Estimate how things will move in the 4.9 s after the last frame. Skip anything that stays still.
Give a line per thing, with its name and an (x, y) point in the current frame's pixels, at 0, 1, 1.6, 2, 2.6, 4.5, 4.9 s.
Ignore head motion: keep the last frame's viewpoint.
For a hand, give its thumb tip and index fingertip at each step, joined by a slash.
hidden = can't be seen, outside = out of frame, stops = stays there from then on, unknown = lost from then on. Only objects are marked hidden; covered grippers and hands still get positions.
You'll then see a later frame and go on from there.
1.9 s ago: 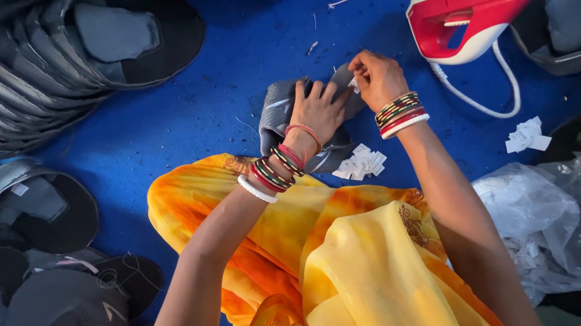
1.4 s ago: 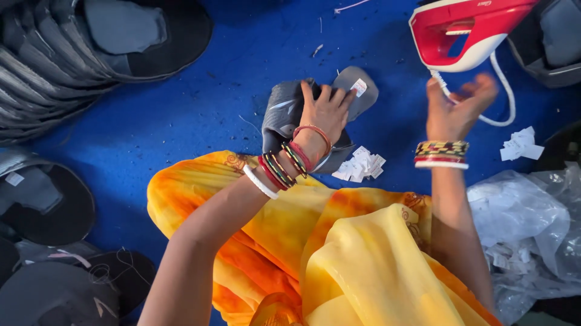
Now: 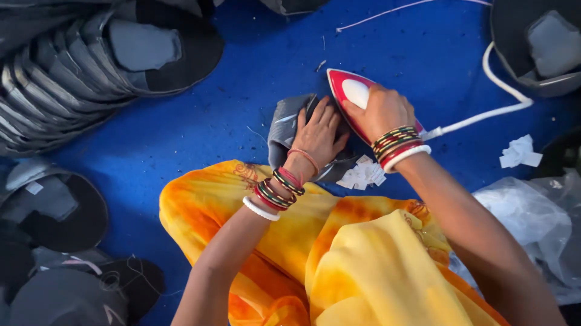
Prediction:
red and white electric iron: (368, 107) (377, 115) (377, 120) (370, 120) (465, 10) (486, 42) (486, 42)
grey shoe upper: (304, 138) (310, 142) (310, 161) (311, 156) outside hidden hidden
grey shoe upper: hidden hidden hidden hidden hidden (297, 150) (359, 130)
left hand: (346, 137)/(337, 114) (351, 152)/(326, 101) (341, 167)/(318, 122) (349, 149)/(308, 105) (58, 222)/outside (260, 134)/(270, 146) (360, 147)/(373, 125)
right hand: (346, 100)/(370, 94) (352, 113)/(376, 108) (341, 120)/(358, 117) (349, 117)/(375, 108) (461, 40)/(472, 20) (305, 148)/(302, 133) (394, 86)/(404, 73)

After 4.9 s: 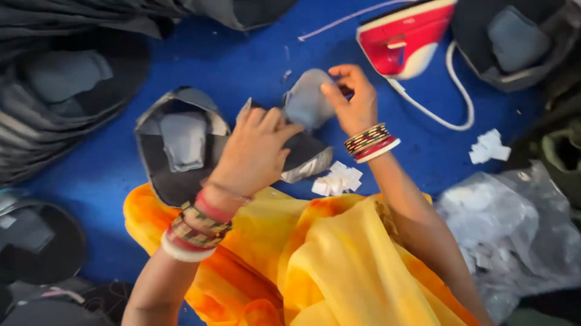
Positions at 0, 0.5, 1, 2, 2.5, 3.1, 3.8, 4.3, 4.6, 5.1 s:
red and white electric iron: (404, 38) (404, 38) (404, 38) (404, 38) (404, 38) (404, 38) (404, 38) (386, 38) (335, 85) (319, 73)
small white label: hidden hidden hidden (482, 208) (417, 139) (343, 107) (302, 89) (302, 95) (302, 97) hidden
left hand: (289, 154)/(299, 130) (297, 137)/(318, 115) (299, 136)/(322, 113) (302, 137)/(321, 113) (297, 141)/(316, 117) (302, 142)/(309, 108) (308, 139)/(296, 93) (307, 142)/(296, 98) (310, 147)/(298, 100) (309, 146)/(309, 123)
right hand: (324, 89)/(331, 75) (492, 237)/(496, 237) (471, 230)/(479, 235) (493, 214)/(491, 210) (426, 139)/(427, 137) (351, 104)/(348, 99) (339, 95)/(348, 90) (384, 50)/(393, 38) (310, 86)/(342, 73) (300, 74)/(326, 61)

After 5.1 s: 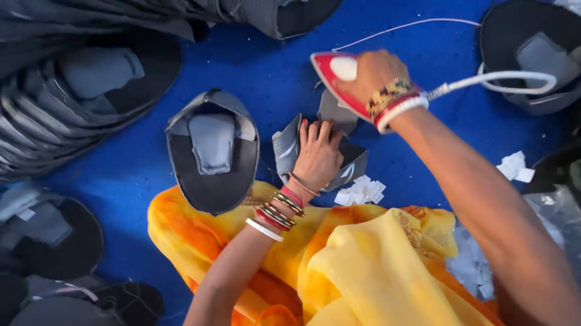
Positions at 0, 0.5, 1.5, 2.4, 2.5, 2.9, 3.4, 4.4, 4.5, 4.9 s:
red and white electric iron: (354, 83) (344, 89) (403, 37) (429, 71) (445, 64) stops
grey shoe upper: (213, 150) (213, 150) (213, 150) (213, 150) (216, 134) (254, 150) (310, 136) (298, 136) stops
small white label: (434, 160) (434, 160) (434, 160) (434, 160) (434, 160) (434, 160) (434, 160) (345, 108) (342, 102) (342, 102)
left hand: (337, 153)/(339, 131) (337, 151)/(341, 132) (341, 152)/(339, 136) (211, 179)/(173, 175) (207, 173)/(178, 156) (228, 149)/(220, 133) (326, 133)/(326, 111) (321, 130)/(330, 115) (321, 130)/(332, 114) (323, 126)/(338, 102)
right hand: (335, 82)/(362, 72) (325, 93)/(350, 81) (410, 23)/(412, 31) (479, 95)/(465, 78) (480, 106)/(472, 99) (287, 146)/(297, 118) (370, 108)/(378, 95) (350, 104)/(348, 101) (346, 98)/(345, 94) (356, 102)/(361, 98)

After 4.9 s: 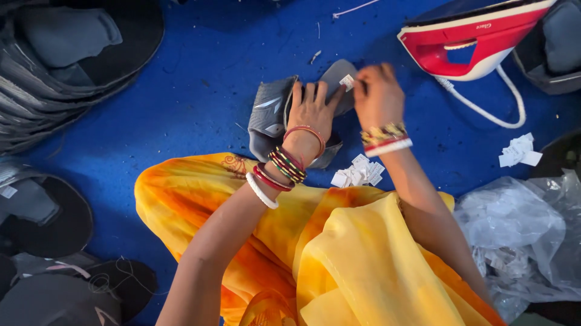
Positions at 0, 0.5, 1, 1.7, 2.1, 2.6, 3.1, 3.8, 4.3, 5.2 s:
red and white electric iron: (468, 41) (442, 36) (373, 78) (356, 80) (359, 95) (360, 109) outside (441, 32) (441, 32) (453, 25)
grey shoe upper: (295, 120) (295, 125) (294, 121) (297, 129) (295, 127) (291, 129) (15, 89) hidden hidden hidden
left hand: (325, 108)/(343, 83) (320, 113)/(338, 89) (326, 110)/(340, 89) (331, 138)/(328, 121) (332, 138)/(333, 114) (327, 138)/(311, 84) (21, 251)/outside (88, 67)/(77, 123) (114, 107)/(106, 122) (245, 90)/(236, 69)
right hand: (361, 83)/(368, 79) (434, 50)/(448, 36) (354, 73)/(385, 63) (338, 65)/(366, 59) (341, 87)/(370, 80) (337, 98)/(364, 90) (431, 17)/outside (441, 57)/(464, 33) (437, 60)/(469, 30) (449, 99)/(486, 84)

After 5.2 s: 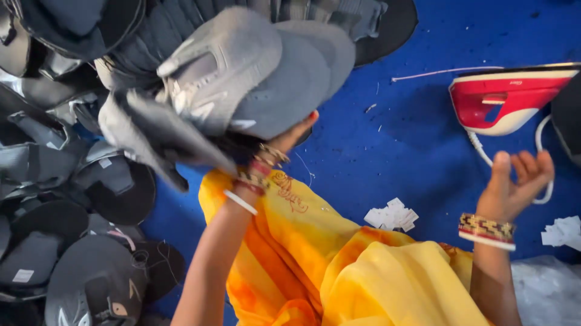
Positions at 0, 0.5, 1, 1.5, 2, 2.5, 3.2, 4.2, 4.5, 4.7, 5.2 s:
grey shoe upper: (272, 81) (292, 102) (297, 101) (290, 134) (333, 89) (372, 130) (380, 147) (373, 152) stops
grey shoe upper: (245, 72) (268, 111) (275, 110) (236, 135) (270, 113) stops
grey shoe upper: (218, 68) (245, 125) (253, 122) (179, 137) (241, 138) stops
grey shoe upper: (150, 136) (208, 200) stops
small white label: hidden hidden hidden hidden hidden hidden hidden (432, 190) (423, 128) (419, 127) (417, 130)
left hand: (310, 116)/(304, 99) (335, 184)/(339, 166) (198, 214)/(185, 194) (280, 192)/(254, 174) (320, 159)/(310, 139) (345, 168)/(352, 158) (370, 161)/(391, 120) (378, 160)/(403, 143) (383, 162)/(406, 142) (386, 158)/(411, 130) (390, 158)/(410, 131)
right hand: (498, 159)/(539, 153) (383, 162)/(393, 151) (288, 117)/(305, 62) (329, 186)/(317, 173) (352, 134)/(347, 120) (416, 133)/(408, 119) (406, 126)/(415, 119) (438, 194)/(439, 185) (421, 134)/(426, 128) (420, 130)/(427, 127) (488, 128)/(520, 127)

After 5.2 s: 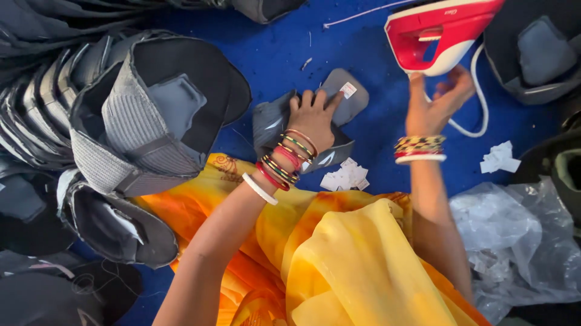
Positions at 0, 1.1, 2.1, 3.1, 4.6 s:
red and white electric iron: (438, 36) (363, 74) (356, 72) (433, 55) (431, 48)
grey shoe upper: (171, 107) (171, 107) (171, 107) (173, 110) (308, 135)
left hand: (326, 125)/(341, 92) (328, 124)/(330, 116) (327, 123)/(326, 107) (189, 68)/(169, 46) (325, 148)/(333, 124)
right hand: (414, 77)/(443, 72) (346, 69)/(373, 60) (338, 59)/(368, 52) (428, 77)/(455, 57) (373, 153)/(368, 142)

